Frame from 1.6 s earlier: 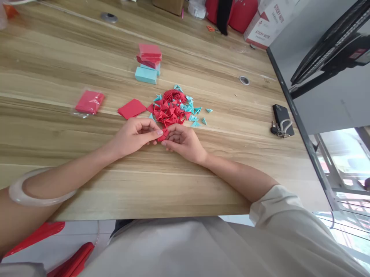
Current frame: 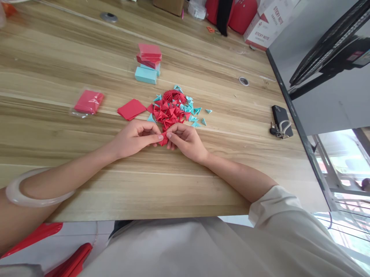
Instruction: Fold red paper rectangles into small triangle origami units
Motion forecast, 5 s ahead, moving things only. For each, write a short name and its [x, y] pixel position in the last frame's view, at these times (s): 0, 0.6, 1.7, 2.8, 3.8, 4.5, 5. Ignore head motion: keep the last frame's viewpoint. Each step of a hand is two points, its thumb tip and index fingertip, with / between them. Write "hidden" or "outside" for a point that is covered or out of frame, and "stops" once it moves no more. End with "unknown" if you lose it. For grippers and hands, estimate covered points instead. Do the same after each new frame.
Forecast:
red paper folded into a small triangle: [164, 139] [164, 140] [164, 132] [162, 132] stops
right hand: [165, 133]/[167, 138] [165, 136]/[168, 138] [163, 137]/[167, 138] [164, 134]/[169, 138] [165, 144]/[164, 145] [164, 142]/[166, 140] [163, 144]/[163, 145]

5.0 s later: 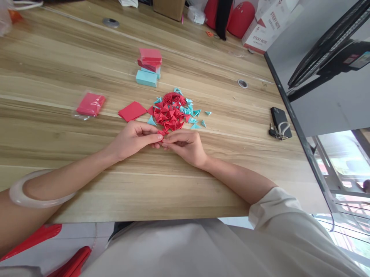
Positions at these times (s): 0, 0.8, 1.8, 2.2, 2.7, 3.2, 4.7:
red paper folded into a small triangle: [162, 136] [162, 135] [164, 144] [163, 143] [163, 144] [164, 144] [164, 140]
left hand: [164, 139]/[165, 142] [165, 139]/[164, 139] [164, 143]/[163, 148] [164, 142]/[162, 146] [165, 144]/[165, 148] [165, 149]/[165, 150] [167, 143]/[165, 140]
right hand: [163, 146]/[163, 146] [163, 142]/[167, 144] [164, 142]/[170, 144] [163, 143]/[166, 144] [162, 144]/[167, 144] [162, 147]/[167, 143] [165, 139]/[170, 140]

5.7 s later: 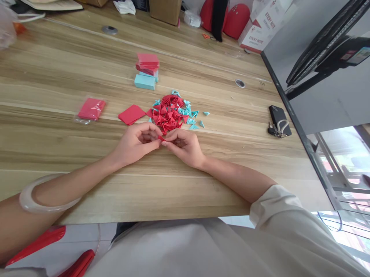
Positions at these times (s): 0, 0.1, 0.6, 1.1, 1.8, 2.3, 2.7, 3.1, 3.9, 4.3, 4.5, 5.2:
red paper rectangle: [132, 115] [132, 115] [132, 115] [132, 115] [132, 115] [132, 115] [132, 115] [132, 115] [132, 115] [133, 113] [132, 111] [142, 113]
left hand: [164, 143]/[161, 138] [164, 142]/[158, 136] [164, 141]/[163, 138] [165, 140]/[166, 136] [162, 140]/[162, 138] [163, 141]/[162, 141] [164, 139]/[157, 135] [166, 143]/[159, 140] [137, 119]/[137, 118] [127, 111]/[130, 107] [126, 110]/[128, 105] [137, 117]/[136, 112]
right hand: [163, 145]/[166, 145] [163, 145]/[165, 145] [161, 145]/[167, 141] [164, 138]/[168, 137] [163, 141]/[166, 140] [164, 141]/[169, 143] [166, 134]/[167, 142] [163, 143]/[171, 151] [160, 147]/[168, 156] [160, 148]/[169, 156] [160, 148]/[169, 156] [159, 146]/[164, 154]

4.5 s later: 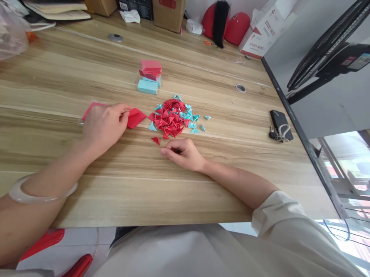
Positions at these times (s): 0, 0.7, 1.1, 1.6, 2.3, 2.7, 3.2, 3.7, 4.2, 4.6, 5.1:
red paper rectangle: [135, 115] [145, 118] [163, 146] [165, 145] [163, 147] [164, 148] [163, 148] [164, 147] [165, 145] stops
left hand: [129, 114]/[131, 109] [139, 121]/[139, 116] [164, 146]/[158, 146] [164, 144]/[161, 140] [163, 145]/[164, 141] stops
right hand: [161, 152]/[170, 160] [161, 150]/[165, 157] [159, 152]/[165, 157] [161, 148]/[167, 156] [166, 141]/[164, 154] [166, 140]/[164, 154] [166, 141]/[164, 153] stops

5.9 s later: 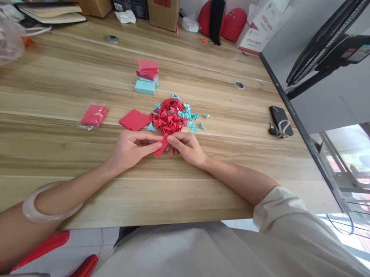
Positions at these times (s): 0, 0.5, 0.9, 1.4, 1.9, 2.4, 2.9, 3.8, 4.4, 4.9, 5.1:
red paper rectangle: [162, 145] [162, 142] [163, 142] [166, 139] [166, 138] [167, 136] [167, 137] [162, 142] [160, 145] [160, 146] [162, 143]
left hand: [163, 145]/[164, 139] [160, 142]/[162, 136] [162, 142]/[162, 137] [164, 144]/[166, 134] [164, 143]/[165, 139] [164, 143]/[164, 138] [164, 142]/[161, 138] [160, 142]/[157, 142] [161, 143]/[158, 144] [162, 145]/[161, 144] [159, 140]/[162, 139]
right hand: [167, 138]/[166, 149] [162, 143]/[166, 151] [163, 143]/[167, 150] [165, 139]/[170, 147] [166, 138]/[170, 146] [164, 141]/[168, 148] [162, 145]/[168, 153] [164, 142]/[168, 146] [161, 151]/[161, 146] [161, 151]/[162, 147] [162, 148]/[166, 145]

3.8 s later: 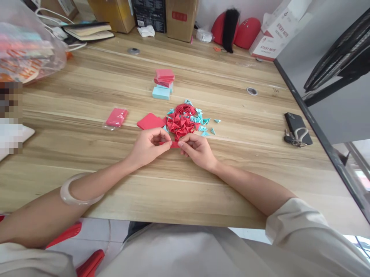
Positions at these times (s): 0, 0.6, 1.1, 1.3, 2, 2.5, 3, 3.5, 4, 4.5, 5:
left hand: [173, 144]/[170, 143] [174, 145]/[171, 145] [175, 147]/[174, 146] [173, 141]/[175, 141] [177, 145]/[175, 142] [176, 143]/[175, 142] [175, 144]/[176, 142] [176, 145]/[177, 143] [176, 145]/[178, 143] [176, 146]/[177, 144] [177, 146]/[175, 147]
right hand: [177, 143]/[180, 148] [174, 152]/[174, 147] [174, 152]/[175, 148] [175, 149]/[178, 147] [177, 147]/[182, 145] stops

